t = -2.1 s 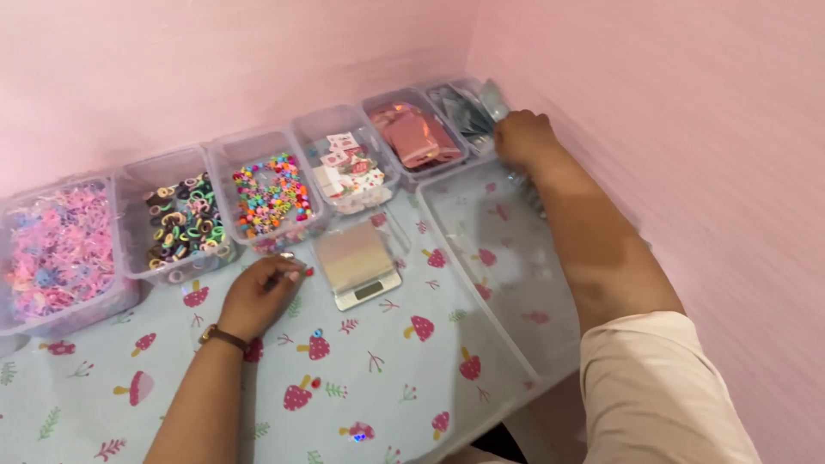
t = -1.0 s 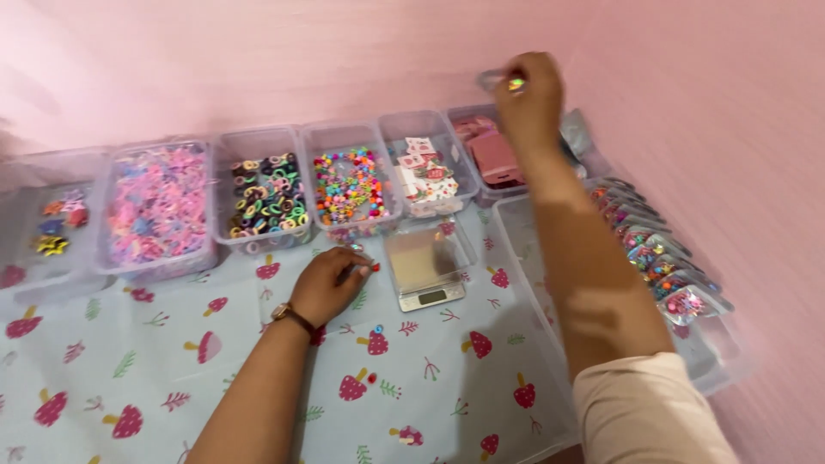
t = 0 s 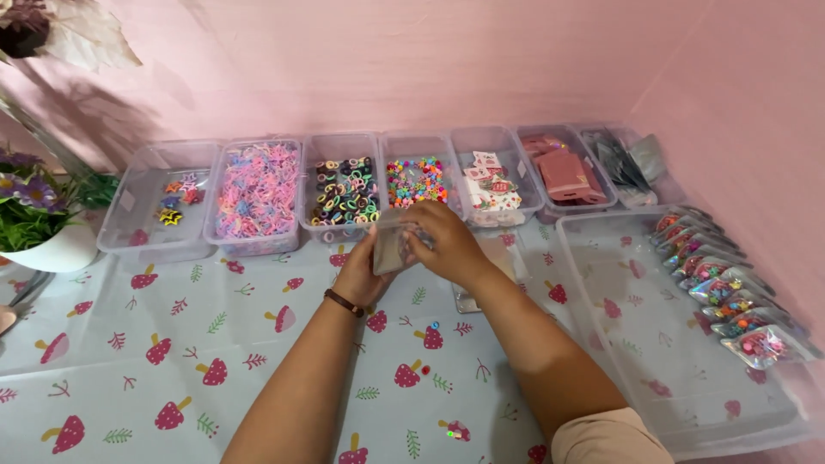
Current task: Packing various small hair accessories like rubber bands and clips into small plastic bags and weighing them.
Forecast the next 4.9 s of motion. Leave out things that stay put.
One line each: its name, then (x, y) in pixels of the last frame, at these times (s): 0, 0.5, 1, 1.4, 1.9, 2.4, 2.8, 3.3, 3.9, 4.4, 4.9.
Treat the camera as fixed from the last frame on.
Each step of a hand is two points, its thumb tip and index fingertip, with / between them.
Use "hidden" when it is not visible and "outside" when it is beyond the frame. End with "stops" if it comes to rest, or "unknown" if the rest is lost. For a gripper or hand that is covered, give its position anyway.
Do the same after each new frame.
small clear holographic zip pouch: (393, 245) (397, 268) (399, 269) (401, 270) (399, 260) stops
red strawberry-shaped card: hidden hidden hidden hidden hidden hidden (496, 171) (494, 179) (468, 190) (430, 219) (420, 230)
left hand: (372, 220)/(402, 221) (399, 246)/(413, 253) (402, 243)/(415, 251) (403, 245)/(412, 255) (395, 233)/(418, 241) (398, 233)/(418, 243) (397, 231)/(417, 243) (401, 234)/(419, 247) (389, 225)/(422, 242) (383, 233)/(419, 241) (391, 237)/(425, 247)
right hand: (407, 232)/(399, 224) (406, 253)/(412, 245) (408, 255)/(413, 257) (409, 262)/(408, 261) (480, 175)/(490, 182) (498, 180)/(505, 188) (499, 185)/(503, 163) (497, 183)/(494, 175) (477, 203)/(484, 174) (442, 224)/(429, 205) (433, 227)/(419, 217)

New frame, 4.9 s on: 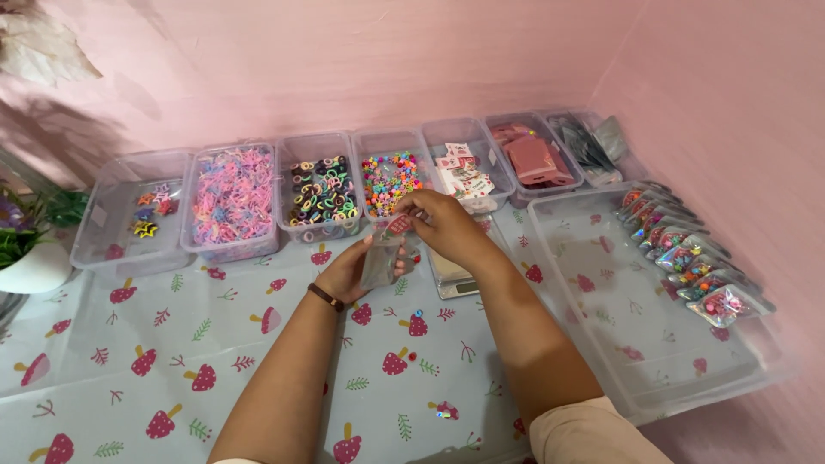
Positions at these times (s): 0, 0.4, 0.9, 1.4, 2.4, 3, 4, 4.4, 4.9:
red strawberry-shaped card: (400, 224) (395, 235) (395, 224) (393, 228) (371, 255) stops
handful of small colorful clips: hidden hidden hidden hidden hidden (384, 204) (403, 181) (406, 183) (394, 217)
left hand: (373, 234)/(407, 241) (373, 233)/(407, 242) (372, 238)/(406, 244) (368, 238)/(402, 244) (351, 226)/(387, 231) (348, 222)/(385, 226) (351, 222)/(388, 227) (352, 222)/(388, 229) (369, 234)/(383, 234)
right hand: (412, 221)/(397, 212) (405, 227)/(393, 223) (406, 216)/(397, 216) (404, 223)/(392, 223) (419, 166)/(411, 173) (366, 198)/(389, 214) (394, 169)/(393, 173) (396, 164)/(396, 170) (379, 222)/(380, 217)

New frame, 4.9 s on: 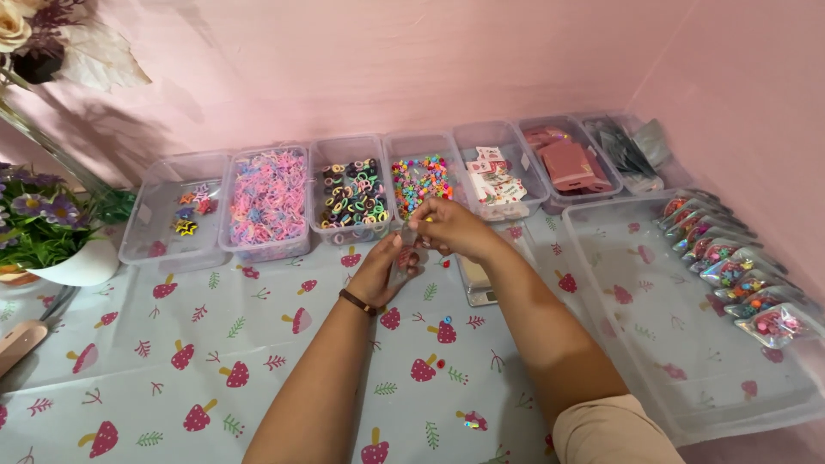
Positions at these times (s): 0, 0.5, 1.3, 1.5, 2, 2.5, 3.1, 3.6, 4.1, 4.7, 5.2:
handful of small colorful clips: (427, 220) hidden hidden hidden (431, 217) (431, 221) (421, 216) (416, 232) (399, 258) (395, 256) (405, 261)
left hand: (401, 236)/(414, 237) (411, 239)/(417, 239) (409, 242)/(413, 236) (405, 242)/(413, 235) (399, 237)/(416, 232) (401, 238)/(415, 235) (398, 233)/(415, 238) (398, 234)/(415, 235) (387, 227)/(418, 236) (374, 222)/(415, 233) (390, 229)/(421, 242)
right hand: (412, 225)/(413, 220) (416, 230)/(418, 246) (415, 229)/(409, 237) (415, 219)/(413, 232) (417, 223)/(414, 219) (430, 225)/(415, 225) (411, 218)/(409, 222) (417, 223)/(408, 223) (427, 214)/(412, 212) (419, 207)/(417, 214) (409, 228)/(405, 233)

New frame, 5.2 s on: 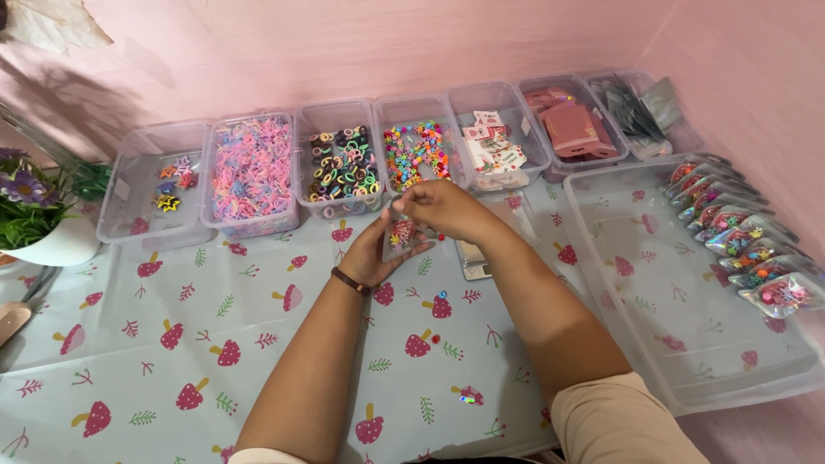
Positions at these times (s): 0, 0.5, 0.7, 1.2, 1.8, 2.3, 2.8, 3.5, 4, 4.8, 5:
small clear holographic zip pouch: (401, 231) (400, 224) (404, 228) (408, 230) (414, 233) (405, 228) (400, 224) (403, 231) (397, 221) (389, 219) (389, 218)
red strawberry-shaped card: (402, 232) (403, 229) (404, 232) (408, 237) (407, 234) (406, 233) (400, 229) (398, 228) (396, 227) (390, 219) (391, 219)
left hand: (380, 204)/(414, 218) (381, 207)/(416, 212) (388, 209)/(418, 210) (398, 214)/(418, 207) (406, 215)/(426, 207) (397, 211)/(414, 203) (385, 208)/(412, 206) (392, 205)/(409, 216) (389, 203)/(404, 206) (364, 195)/(400, 197) (364, 194)/(400, 196)
right hand: (400, 204)/(395, 209) (425, 200)/(405, 188) (408, 193)/(405, 188) (410, 185)/(407, 202) (420, 187)/(409, 174) (406, 188)/(415, 172) (406, 184)/(409, 188) (413, 220)/(410, 216) (422, 179)/(415, 185) (385, 172)/(412, 194) (390, 170)/(413, 197)

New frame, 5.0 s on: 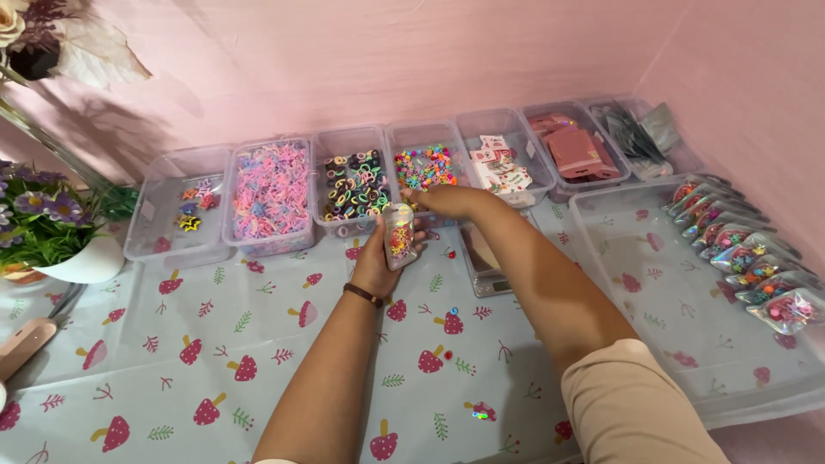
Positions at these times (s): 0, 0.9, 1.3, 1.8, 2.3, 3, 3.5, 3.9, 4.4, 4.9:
small clear holographic zip pouch: (400, 236) (401, 238) (410, 242) (415, 243) stops
handful of small colorful clips: (400, 244) (400, 244) (409, 248) (412, 249) (414, 249) (414, 250) stops
pinch of small colorful clips: hidden (430, 192) (419, 204) (414, 217) (418, 221) (424, 227) (417, 242) stops
left hand: (376, 213)/(410, 215) (383, 214)/(410, 214) (394, 221)/(417, 217) (399, 222)/(417, 213) (405, 227)/(419, 222) (410, 225)/(424, 231) (408, 224)/(426, 224) (409, 226)/(423, 219) (394, 222)/(428, 223) (401, 218)/(425, 199)
right hand: (401, 190)/(422, 216) (429, 199)/(421, 189) (418, 203)/(418, 193) (413, 220)/(409, 212) (417, 218)/(419, 213) (437, 247)/(424, 241) (437, 239)/(422, 235) (419, 223)/(420, 213) (431, 241)/(423, 237) (425, 244)/(427, 240)

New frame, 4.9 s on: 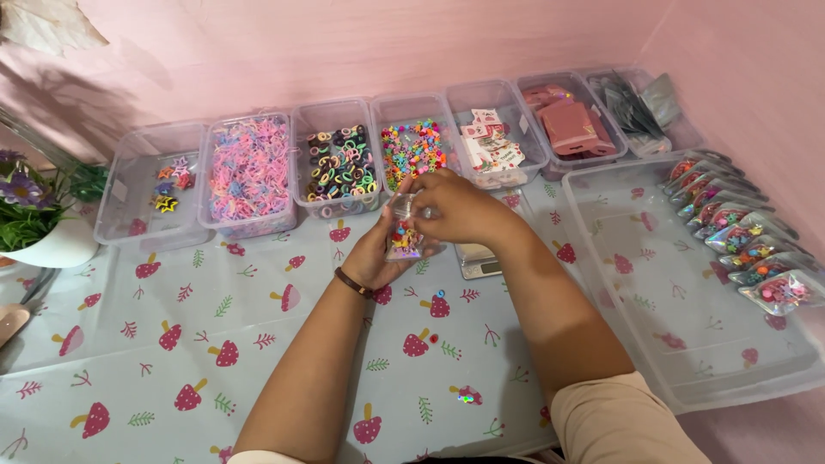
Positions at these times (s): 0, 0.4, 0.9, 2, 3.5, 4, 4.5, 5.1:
small clear holographic zip pouch: (405, 228) (413, 216) (414, 221) (413, 205) (810, 320) (791, 305) (793, 308) (769, 301)
handful of small colorful clips: (402, 240) (412, 225) (410, 232) (406, 211) (802, 330) (786, 312) (792, 315) hidden
pinch of small colorful clips: (404, 232) (412, 220) (410, 228) (408, 205) (806, 326) (789, 308) (795, 311) hidden
left hand: (385, 201)/(412, 179) (395, 207)/(400, 198) (401, 209)/(399, 207) (431, 245)/(414, 219) (408, 218)/(407, 238) (405, 217)/(405, 237) (406, 218)/(405, 239) (408, 221)/(411, 236)
right hand: (412, 227)/(414, 223) (418, 209)/(415, 188) (410, 214)/(411, 209) (420, 190)/(420, 179) outside (818, 317)/(823, 311) (819, 326)/outside (737, 217)/(737, 204)

